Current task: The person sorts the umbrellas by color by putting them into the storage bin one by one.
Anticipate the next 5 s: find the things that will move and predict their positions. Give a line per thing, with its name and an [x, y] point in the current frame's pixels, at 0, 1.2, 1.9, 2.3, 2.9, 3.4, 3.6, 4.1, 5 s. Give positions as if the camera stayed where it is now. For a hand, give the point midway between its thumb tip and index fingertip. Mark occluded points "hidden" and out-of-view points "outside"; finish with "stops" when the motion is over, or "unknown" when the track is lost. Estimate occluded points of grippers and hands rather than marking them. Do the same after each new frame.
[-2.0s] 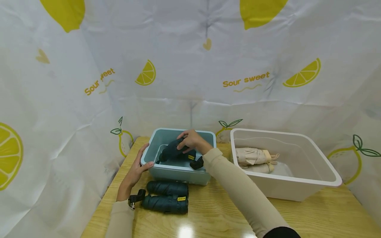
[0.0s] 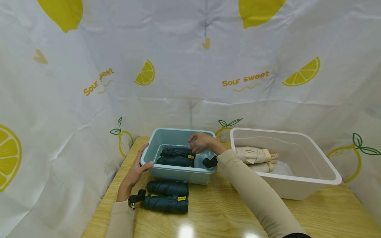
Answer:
dark green folded umbrella: [166, 204] [165, 204] [165, 205] [165, 205] [168, 203] [171, 201] [171, 201] [175, 199] [180, 190]
right hand: [193, 145] [183, 205] [182, 210] [181, 210] [183, 206] [185, 200] [185, 200] [188, 198] [197, 189]

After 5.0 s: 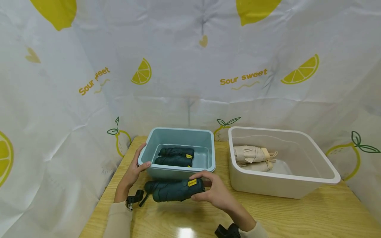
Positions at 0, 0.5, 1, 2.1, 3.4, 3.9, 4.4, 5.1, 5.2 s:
dark green folded umbrella: [178, 190] [185, 183] [189, 173] [184, 147] [181, 137] [180, 139] [180, 141] [180, 145] [180, 145]
right hand: [195, 189] [203, 181] [209, 174] [202, 146] [193, 135] [190, 136] [189, 138] [195, 142] [195, 142]

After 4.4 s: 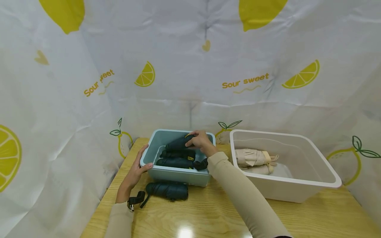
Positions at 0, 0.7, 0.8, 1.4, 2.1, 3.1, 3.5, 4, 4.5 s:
right hand: [190, 140] [196, 144] [197, 144] [198, 139] [189, 166] [185, 196] stops

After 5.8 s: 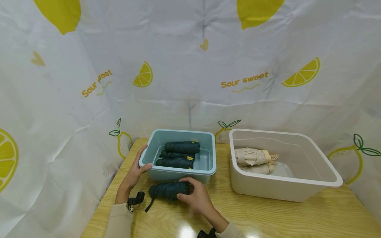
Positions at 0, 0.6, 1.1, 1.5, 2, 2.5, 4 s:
dark green folded umbrella: [170, 191] [171, 193] [171, 191] [172, 190] [176, 184] [180, 178] [191, 161]
right hand: [182, 189] [182, 191] [183, 190] [184, 188] [191, 182] [197, 177] [211, 160]

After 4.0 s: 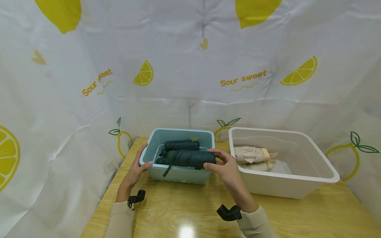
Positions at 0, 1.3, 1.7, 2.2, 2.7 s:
dark green folded umbrella: [190, 159] [177, 146] [175, 147] [176, 149] [178, 152]
right hand: [210, 158] [191, 141] [185, 142] [185, 145] [190, 147]

